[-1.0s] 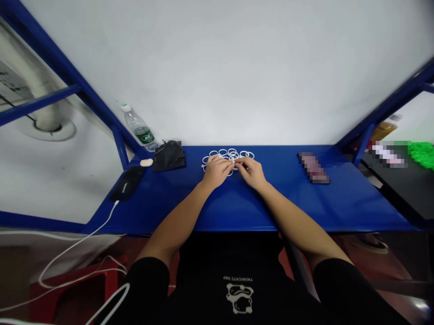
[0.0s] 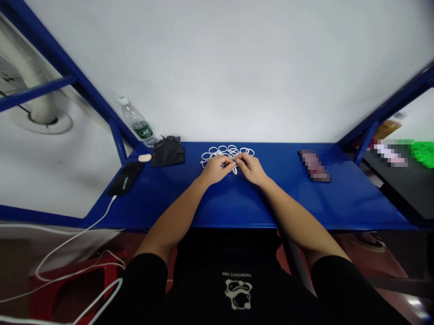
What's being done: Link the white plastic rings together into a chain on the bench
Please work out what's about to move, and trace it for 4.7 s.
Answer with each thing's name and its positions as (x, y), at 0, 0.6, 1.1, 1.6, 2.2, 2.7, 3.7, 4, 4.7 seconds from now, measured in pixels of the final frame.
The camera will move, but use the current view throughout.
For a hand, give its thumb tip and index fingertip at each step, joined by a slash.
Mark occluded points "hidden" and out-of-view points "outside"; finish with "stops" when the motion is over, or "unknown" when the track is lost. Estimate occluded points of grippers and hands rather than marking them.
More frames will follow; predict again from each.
white plastic ring: (235, 169) (228, 190) stops
white plastic ring: hidden hidden (231, 164) (229, 163) (231, 167) (231, 167) (223, 195) stops
left hand: (233, 163)/(232, 167) (238, 179)/(232, 183) (228, 167)/(229, 168) (226, 158)/(230, 160) (230, 161)/(233, 163) (231, 161)/(234, 165) (206, 160)/(208, 157) (206, 159)/(201, 159) (229, 161)/(232, 158)
right hand: (237, 159)/(235, 162) (235, 166)/(231, 165) (235, 166)/(231, 162) (232, 166)/(226, 157) (233, 162)/(235, 165) (232, 161)/(236, 164) (223, 191)/(223, 187) (224, 183)/(222, 179) (234, 159)/(232, 157)

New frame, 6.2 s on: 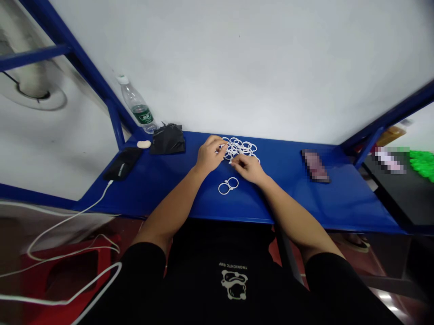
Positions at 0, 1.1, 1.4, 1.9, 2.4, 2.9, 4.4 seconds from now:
white plastic ring: (232, 162) (229, 180) stops
white plastic ring: hidden (230, 156) (231, 159) (230, 164) (227, 180) (220, 180) (220, 180)
white plastic ring: hidden hidden hidden hidden hidden (233, 153) (229, 165)
left hand: (225, 145)/(227, 144) (227, 157)/(229, 155) (232, 158)/(231, 157) (231, 161)/(229, 162) (233, 179)/(233, 178) (228, 153)/(230, 150) (224, 149)/(224, 155)
right hand: (231, 164)/(231, 165) (233, 159)/(231, 156) (235, 158)/(230, 158) (234, 160)/(231, 162) (236, 164)/(230, 158) (238, 158)/(233, 146) (230, 165)/(225, 167)

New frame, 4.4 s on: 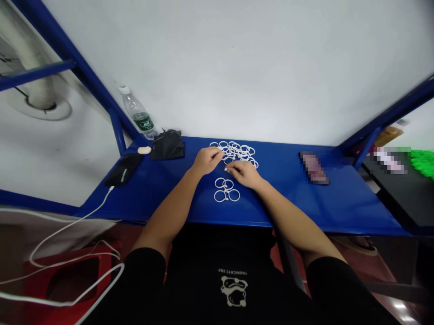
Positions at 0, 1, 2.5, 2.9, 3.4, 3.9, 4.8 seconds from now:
white plastic ring: (227, 169) (222, 177) (222, 177) (222, 177) hidden hidden hidden
white plastic ring: hidden hidden (233, 162) (227, 166) (230, 180) (234, 185) (234, 185)
white plastic ring: hidden hidden hidden hidden (252, 163) (252, 164) (236, 158)
left hand: (222, 153)/(222, 159) (222, 152)/(224, 151) (232, 161)/(233, 163) (227, 162)/(228, 163) (236, 177)/(234, 176) (237, 169)/(237, 170) (232, 162)/(234, 165)
right hand: (228, 169)/(224, 171) (227, 172)/(224, 172) (235, 162)/(234, 164) (243, 156)/(241, 156) (258, 164)/(253, 160) (254, 164)/(256, 166) (235, 162)/(237, 163)

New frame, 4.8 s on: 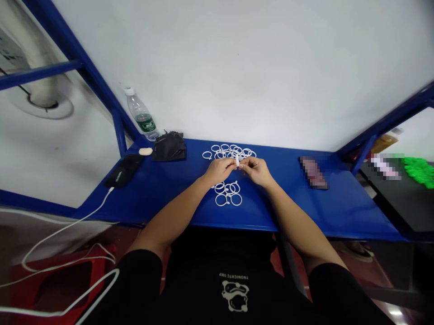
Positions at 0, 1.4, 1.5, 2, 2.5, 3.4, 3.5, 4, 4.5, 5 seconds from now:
white plastic ring: (237, 162) (224, 178) (224, 178) hidden hidden hidden hidden hidden hidden hidden
white plastic ring: hidden (255, 167) (252, 167) (240, 168) (239, 170) (243, 182) stops
white plastic ring: hidden hidden hidden hidden hidden (231, 164) (234, 164) (236, 168) (230, 181) (229, 182)
left hand: (234, 165)/(236, 168) (213, 160)/(217, 157) (216, 160)/(219, 157) (235, 167)/(237, 167) (235, 167)/(235, 170) (225, 158)/(229, 157) (231, 162)/(234, 162) (234, 166)/(234, 168) (234, 178)/(233, 180) (230, 171)/(232, 167)
right hand: (237, 165)/(238, 166) (255, 166)/(254, 162) (253, 169)/(251, 165) (237, 164)/(237, 166) (236, 165)/(237, 168) (235, 168)/(232, 163) (235, 167)/(232, 163) (237, 168)/(234, 169) (240, 168)/(235, 165) (236, 170)/(235, 166)

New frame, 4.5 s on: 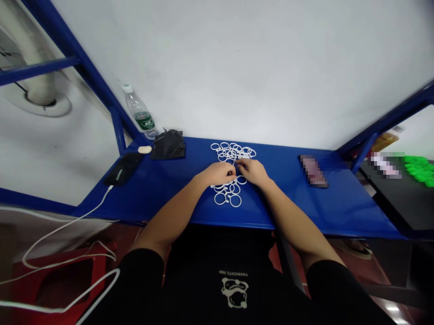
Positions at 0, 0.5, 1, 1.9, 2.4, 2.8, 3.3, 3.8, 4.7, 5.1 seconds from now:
white plastic ring: hidden (233, 165) (235, 163) (233, 177) (229, 180) (229, 180) (229, 180) hidden hidden hidden
white plastic ring: hidden hidden hidden hidden (236, 159) (236, 163) (231, 164) (231, 177) (231, 177) hidden
left hand: (234, 176)/(233, 178) (229, 169)/(232, 166) (232, 166)/(234, 163) (238, 178)/(238, 180) (233, 160)/(234, 156) (234, 160)/(235, 161) (232, 160)/(234, 161) (232, 166)/(233, 166) (228, 162)/(227, 165) (231, 165)/(233, 164)
right hand: (240, 166)/(235, 163) (236, 168)/(234, 164) (237, 165)/(234, 165) (248, 159)/(244, 152) (239, 162)/(235, 153) (237, 161)/(235, 162) (244, 161)/(239, 158) (238, 163)/(232, 161) (244, 159)/(240, 156) (240, 162)/(236, 160)

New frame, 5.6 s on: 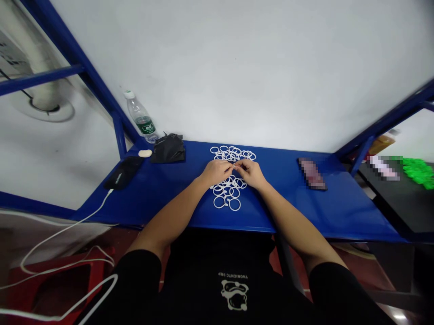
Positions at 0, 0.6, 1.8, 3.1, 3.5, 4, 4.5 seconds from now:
white plastic ring: hidden hidden (237, 166) (233, 179) hidden hidden hidden
white plastic ring: hidden hidden hidden (223, 155) (237, 163) (230, 170) (230, 180)
left hand: (232, 167)/(231, 171) (231, 165)/(234, 168) (234, 166)/(235, 165) (221, 158)/(226, 147) (233, 164)/(238, 162) (231, 166)/(232, 169) (221, 164)/(223, 158)

